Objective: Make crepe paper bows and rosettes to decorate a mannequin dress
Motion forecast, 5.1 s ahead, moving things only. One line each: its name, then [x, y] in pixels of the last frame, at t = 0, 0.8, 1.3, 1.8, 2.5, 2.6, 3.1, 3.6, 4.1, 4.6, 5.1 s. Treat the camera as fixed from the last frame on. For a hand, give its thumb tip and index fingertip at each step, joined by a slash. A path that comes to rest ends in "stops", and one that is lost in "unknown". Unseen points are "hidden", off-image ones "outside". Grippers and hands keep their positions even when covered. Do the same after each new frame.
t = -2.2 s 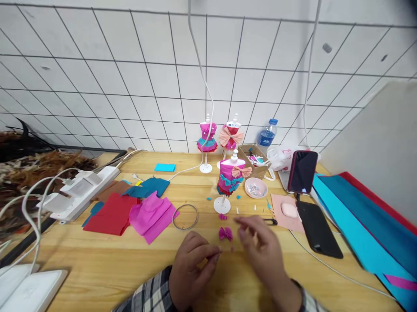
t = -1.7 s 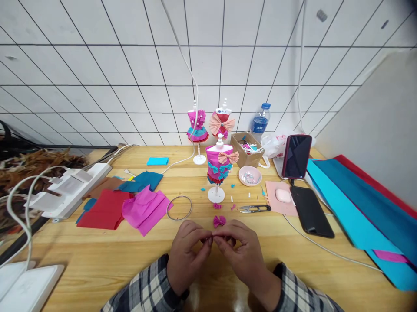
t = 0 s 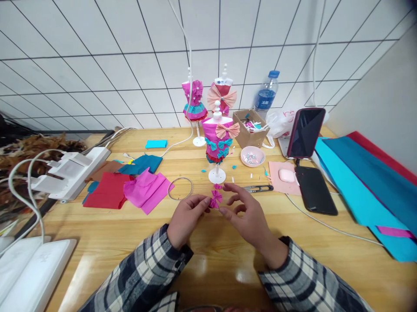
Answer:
magenta crepe paper rosette: [216, 199] [222, 206] [220, 215] [221, 221] [221, 218] [220, 219] [219, 217] [219, 218] [218, 219] [217, 220] [213, 205]
left hand: [211, 199]/[213, 205] [220, 211]/[220, 207] [214, 213]/[215, 206] [216, 217]/[216, 216] [218, 217]/[220, 215] [218, 218]/[219, 215] [215, 217]/[215, 216] [215, 216]/[216, 213] [214, 218]/[216, 215] [215, 216]/[215, 215] [209, 204]/[209, 206]
right hand: [223, 208]/[224, 187] [221, 207]/[220, 192] [221, 212]/[221, 199] [223, 214]/[220, 206] [226, 215]/[217, 215] [225, 214]/[217, 214] [223, 217]/[222, 218] [225, 215]/[223, 217] [221, 216]/[220, 217] [222, 218]/[220, 220] [227, 207]/[216, 201]

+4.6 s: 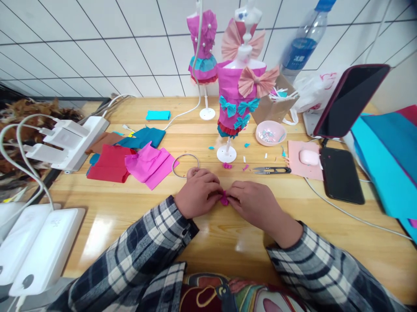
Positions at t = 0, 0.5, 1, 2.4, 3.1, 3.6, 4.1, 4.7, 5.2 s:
magenta crepe paper rosette: [225, 199] [222, 184] [227, 190] [221, 185] [219, 186] [221, 190] [225, 185] stops
left hand: [222, 195]/[222, 195] [217, 183]/[216, 185] [219, 189]/[219, 189] [224, 189]/[221, 187] [228, 192]/[219, 172] [228, 196]/[220, 168] [226, 187]/[222, 189] [229, 189]/[226, 189] [228, 190]/[225, 190]
right hand: [229, 198]/[227, 199] [236, 188]/[225, 180] [233, 192]/[226, 188] [227, 190]/[225, 188] [228, 189]/[227, 190] [223, 193]/[223, 190] [228, 183]/[227, 185] [230, 183]/[229, 183] [229, 185]/[227, 178]

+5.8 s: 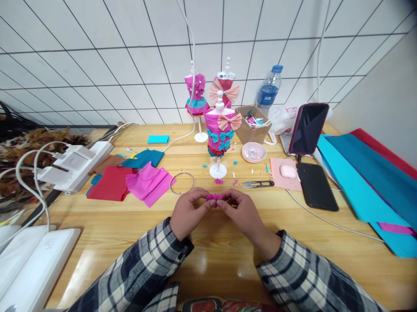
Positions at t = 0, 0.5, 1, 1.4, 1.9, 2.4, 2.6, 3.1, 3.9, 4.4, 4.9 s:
magenta crepe paper rosette: [214, 198] [215, 203] [215, 204] [216, 205] [216, 200] [213, 208] [210, 204] [214, 200] [214, 200] [212, 204] [206, 198]
left hand: [215, 201]/[213, 201] [220, 205]/[217, 207] [218, 207]/[217, 208] [218, 208]/[216, 209] [220, 210]/[219, 202] [208, 196]/[216, 207] [213, 203]/[212, 204] [213, 195]/[218, 202] [217, 203]/[221, 202] [217, 205]/[218, 205] [210, 198]/[209, 199]
right hand: [219, 202]/[219, 200] [220, 201]/[221, 201] [217, 203]/[218, 202] [220, 206]/[217, 205] [219, 201]/[217, 201] [224, 215]/[211, 217] [224, 208]/[216, 196] [220, 200]/[219, 196] [221, 201]/[221, 189] [219, 204]/[218, 198] [251, 182]/[248, 178]

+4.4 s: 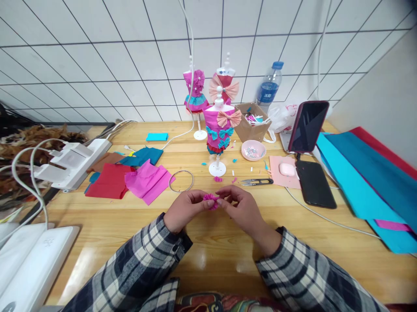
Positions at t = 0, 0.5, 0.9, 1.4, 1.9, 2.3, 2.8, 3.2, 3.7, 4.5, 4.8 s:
magenta crepe paper rosette: [211, 201] [205, 195] [199, 195] [202, 199] [204, 200] [206, 202] [203, 201] [202, 202] [205, 204] [202, 203] [202, 203]
black thread snips: [257, 182] [252, 182] [245, 176] [215, 201] [214, 208] [215, 207] [214, 208] [213, 206] [215, 206] [215, 204] [214, 208]
left hand: [216, 203]/[217, 202] [209, 195]/[209, 196] [202, 193]/[203, 193] [204, 197]/[206, 198] [209, 199]/[211, 200] [210, 202]/[211, 201] [207, 200]/[207, 201] [207, 200]/[207, 203] [210, 203]/[211, 204] stops
right hand: [218, 201]/[217, 195] [250, 180]/[248, 175] [246, 179]/[245, 180] [219, 204]/[215, 209] [215, 208]/[212, 214] [216, 208]/[213, 214] [216, 208]/[215, 216] [215, 209]/[214, 215] [215, 207]/[215, 213] [218, 205]/[219, 213] [218, 207]/[220, 217]

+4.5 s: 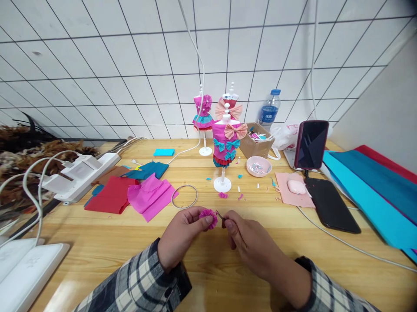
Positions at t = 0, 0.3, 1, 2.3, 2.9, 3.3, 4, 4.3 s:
magenta crepe paper rosette: [208, 218] [208, 218] [213, 224] [214, 225] [216, 228] [218, 232] [220, 229] [220, 228]
black thread snips: [222, 219] [222, 224] [223, 224] [240, 219] [245, 210] [235, 218] stops
left hand: [216, 218]/[215, 220] [216, 218]/[214, 219] [222, 225]/[220, 225] [222, 225]/[221, 227] [225, 230]/[213, 223] [227, 244]/[219, 222] [223, 230]/[218, 213] [222, 226]/[215, 212]
right hand: [226, 222]/[226, 233] [226, 225]/[227, 237] [224, 227]/[223, 234] [225, 221]/[219, 211] [233, 214]/[229, 209] [222, 229]/[222, 230] [222, 232]/[221, 229] [222, 231]/[219, 226]

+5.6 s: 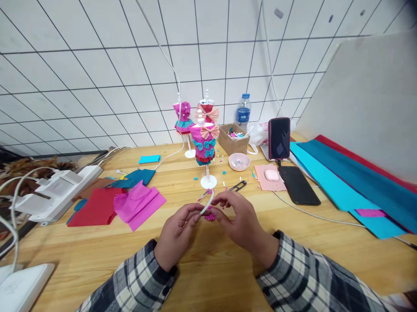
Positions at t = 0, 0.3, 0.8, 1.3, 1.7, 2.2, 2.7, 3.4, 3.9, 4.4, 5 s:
thin roll of tape: [205, 205] [206, 208] [204, 207] [197, 203] [193, 204] [191, 206] [191, 206] [195, 211] [173, 198] stops
left hand: [201, 215]/[203, 210] [202, 217]/[204, 212] [202, 221]/[208, 222] [201, 221]/[206, 216] [202, 220]/[207, 211] [202, 219]/[206, 215] [201, 218]/[205, 213] [198, 217]/[202, 221] [184, 200]/[187, 197] [206, 217]/[205, 223] [202, 218]/[209, 214]
right hand: [215, 209]/[213, 202] [219, 209]/[209, 192] [217, 216]/[209, 193] [206, 216]/[205, 209] [204, 219]/[206, 215] [209, 215]/[203, 206] [212, 213]/[205, 199] [209, 215]/[205, 217] [214, 211]/[214, 215] [213, 213]/[212, 210] [212, 216]/[209, 214]

